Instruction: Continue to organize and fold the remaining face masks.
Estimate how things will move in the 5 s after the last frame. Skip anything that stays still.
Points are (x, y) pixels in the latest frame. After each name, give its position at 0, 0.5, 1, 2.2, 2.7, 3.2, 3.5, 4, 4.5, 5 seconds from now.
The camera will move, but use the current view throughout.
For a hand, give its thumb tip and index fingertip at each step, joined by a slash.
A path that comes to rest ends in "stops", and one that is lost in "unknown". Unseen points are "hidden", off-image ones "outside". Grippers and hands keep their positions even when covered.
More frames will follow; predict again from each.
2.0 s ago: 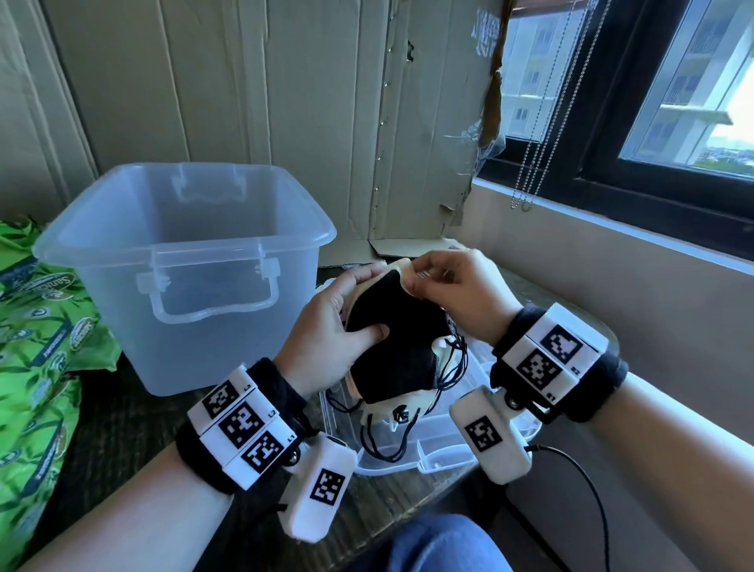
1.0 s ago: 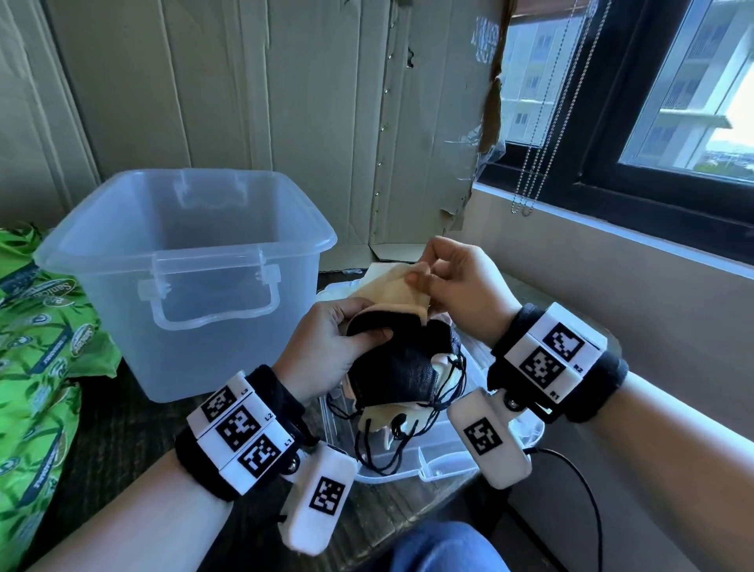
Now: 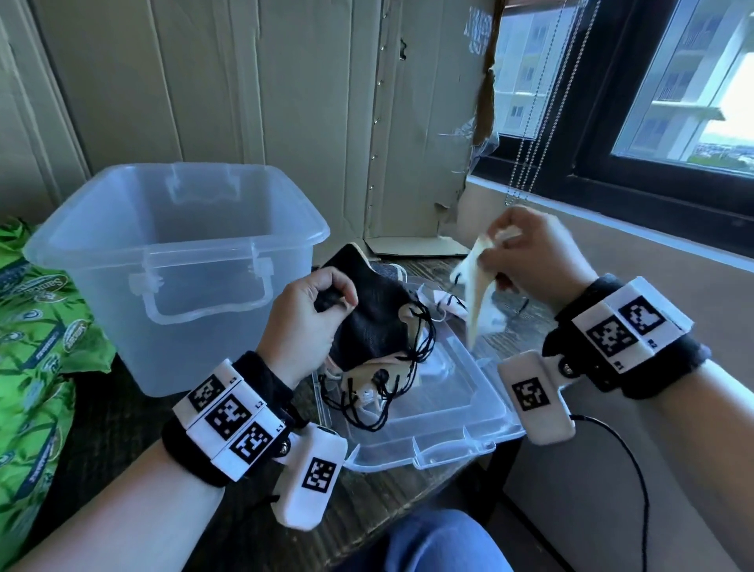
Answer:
stack of folded face masks: (372, 318) (374, 334) (397, 349) (397, 341) (382, 330) (372, 344) (371, 349) (381, 356) (393, 355) (395, 358)
beige face mask: (476, 287) (401, 345) (410, 350) (393, 349) (380, 323) (364, 331) (369, 337) hidden hidden hidden
beige face mask: hidden hidden hidden hidden (411, 266) (443, 265) (461, 269) (397, 334) (410, 339) (402, 353)
left hand: (355, 302)/(365, 300) (387, 322)/(395, 314) (416, 329)/(413, 324) (390, 324)/(411, 305) (378, 311)/(384, 303) (373, 299)/(362, 320) (373, 305)/(357, 336) (390, 295)/(368, 337) (395, 302)/(369, 341) (364, 274)/(376, 316)
right hand: (484, 261)/(483, 244) (406, 318)/(405, 300) (412, 299)/(402, 256) (425, 307)/(427, 301) (419, 265)/(437, 262) (451, 247)/(475, 230) (474, 217)/(490, 223) (406, 299)/(384, 304) (413, 297)/(425, 291) (388, 310)/(394, 270)

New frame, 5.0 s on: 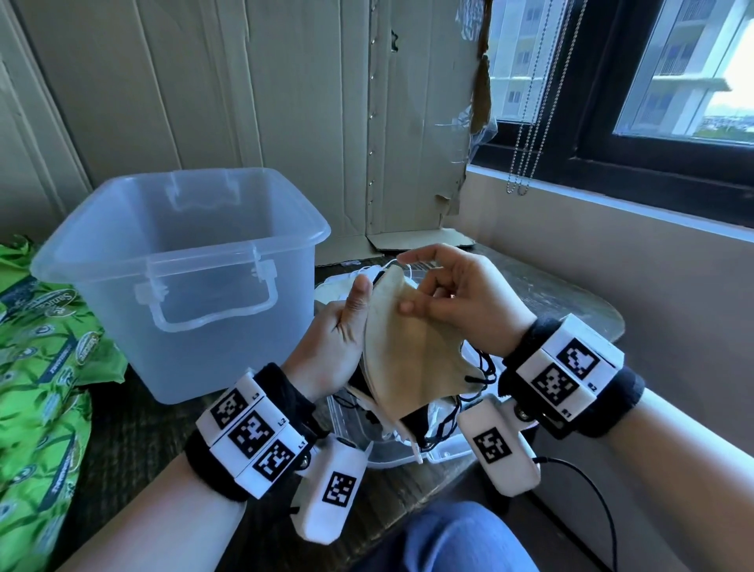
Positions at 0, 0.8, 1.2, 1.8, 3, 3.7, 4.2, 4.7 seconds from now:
stack of folded face masks: (403, 354) (395, 314) (403, 318) (396, 321) (399, 340) (388, 339) stops
beige face mask: (410, 348) (425, 341) (403, 318) (392, 315) (399, 334) (386, 335) stops
pink mask with black loops: hidden hidden hidden hidden (468, 301) (394, 270) (396, 280) (389, 271)
left hand: (367, 271)/(382, 312) (385, 312)/(371, 242) (386, 314)/(387, 242) (374, 298)/(395, 294) (387, 332)/(404, 319) (374, 326)/(388, 313) stops
right hand: (393, 306)/(397, 265) (422, 304)/(437, 302) (403, 272)/(424, 278) (402, 342)/(406, 250) (481, 280)/(486, 263) (395, 269)/(416, 277) (403, 294)/(405, 295) (394, 289)/(417, 275)

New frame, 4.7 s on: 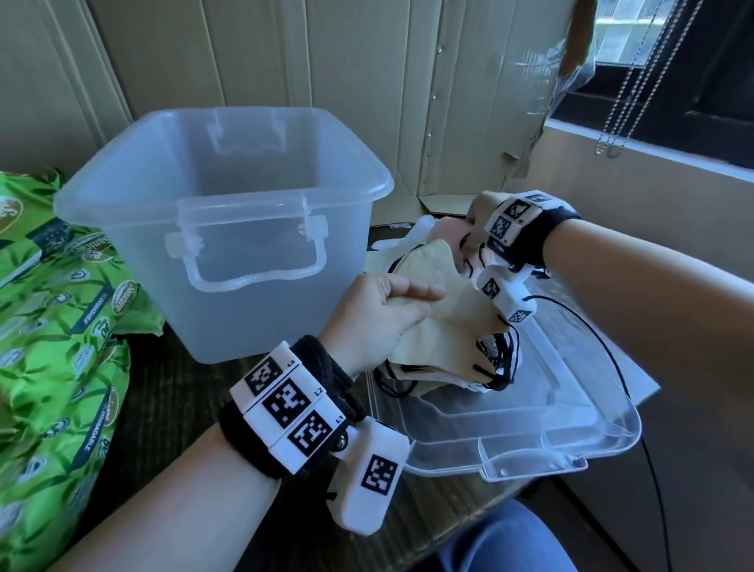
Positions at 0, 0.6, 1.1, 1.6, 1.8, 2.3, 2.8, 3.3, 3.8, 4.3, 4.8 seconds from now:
stack of folded face masks: (445, 321) (437, 305) (446, 312) (450, 302) (453, 307) (457, 308) (439, 294) (457, 301) (476, 338) (494, 351) (498, 363)
beige face mask: (443, 316) (434, 300) hidden hidden hidden hidden hidden hidden hidden hidden hidden
pink mask with black loops: (454, 239) (517, 225) (486, 265) (531, 242) (530, 264) (490, 304) (530, 285) (471, 300) (492, 342) (525, 351) hidden
left hand: (431, 304)/(449, 292) (436, 241)/(443, 277) (438, 284)/(451, 289) (431, 274)/(438, 217) (436, 275)/(455, 269) (462, 289)/(467, 275) (406, 207)/(462, 262) (449, 271)/(459, 289) (477, 322)/(486, 287) (473, 279)/(494, 297) (485, 303)/(492, 328)
right hand: (455, 260)/(487, 246) (500, 258)/(511, 237) (475, 281)/(491, 237) (541, 241)/(565, 209) (546, 263)/(546, 182) (531, 271)/(493, 243) (533, 248)/(551, 240) (507, 291)/(461, 287) (486, 300)/(480, 243) (532, 303)/(561, 288) (529, 361)/(483, 358)

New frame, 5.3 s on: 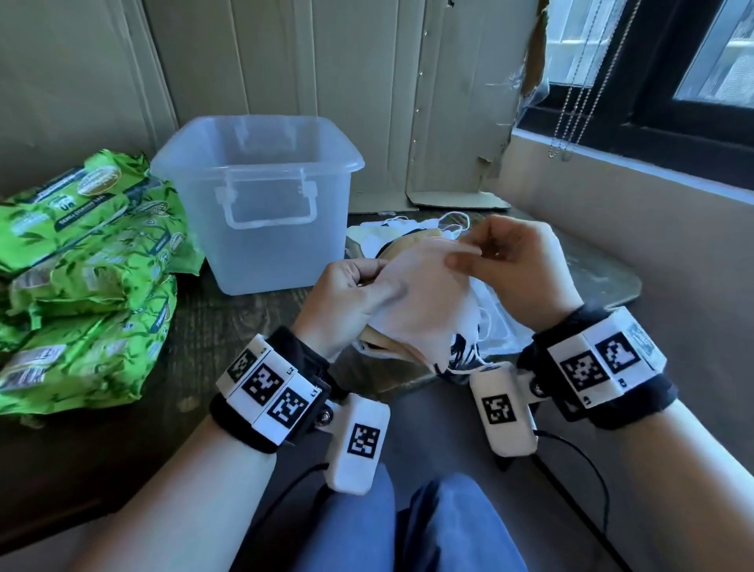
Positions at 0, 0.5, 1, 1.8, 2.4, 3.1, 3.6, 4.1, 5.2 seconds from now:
stack of folded face masks: (418, 307) (415, 330) (413, 344) (425, 318) (432, 326) (404, 301) (396, 293) (363, 287) (412, 326)
left hand: (410, 285)/(424, 278) (409, 324)/(419, 275) (405, 336)/(400, 277) (339, 289)/(333, 266) (405, 318)/(383, 257) (400, 306)/(397, 294) (391, 288)/(390, 277) (361, 271)/(363, 265) (406, 317)/(421, 305)
right hand: (439, 260)/(458, 257) (421, 292)/(433, 251) (426, 317)/(434, 286) (456, 303)/(450, 285) (460, 291)/(454, 282) (447, 362)/(445, 309) (446, 307)/(454, 299) (463, 319)/(478, 355) (431, 326)/(456, 236)

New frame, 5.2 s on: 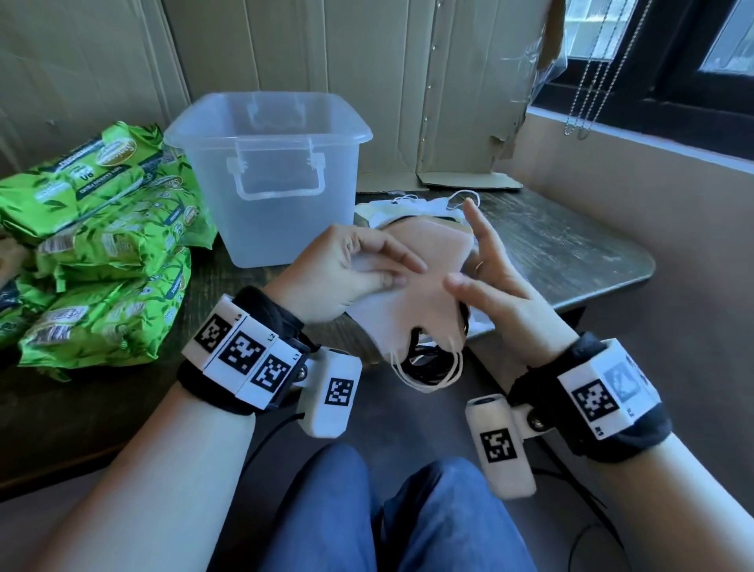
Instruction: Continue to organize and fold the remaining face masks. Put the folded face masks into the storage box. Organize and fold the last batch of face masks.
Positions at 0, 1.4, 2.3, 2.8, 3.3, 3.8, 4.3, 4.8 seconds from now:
stack of folded face masks: (415, 289) outside (277, 125) (276, 184) (276, 184) (276, 184) hidden hidden
pale pink mask with white loops: hidden (391, 192) (391, 192) (391, 192) (391, 192) (402, 225) (387, 225) (372, 249)
right hand: (433, 287)/(461, 202) outside unknown

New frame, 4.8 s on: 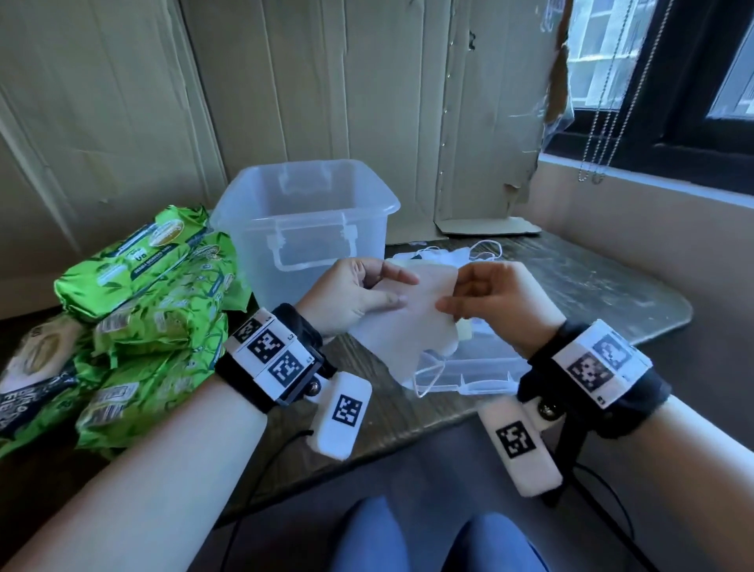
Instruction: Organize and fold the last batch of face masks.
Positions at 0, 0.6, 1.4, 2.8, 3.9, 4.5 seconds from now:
pale pink mask with white loops: (409, 318) (395, 364) (409, 359) (461, 327) (420, 371) (426, 324)
beige face mask: (442, 329) (444, 328) (432, 328) (399, 341) (403, 316) (391, 369)
left hand: (405, 303)/(416, 283) (375, 342)/(398, 327) (407, 295)/(422, 301) (367, 335)/(365, 321) (437, 349)/(417, 317) (386, 315)/(403, 321)
right hand: (437, 312)/(445, 293) (429, 347)/(418, 306) (420, 313)/(429, 322) (473, 324)/(459, 314) (423, 305)/(407, 337) (426, 325)/(438, 278)

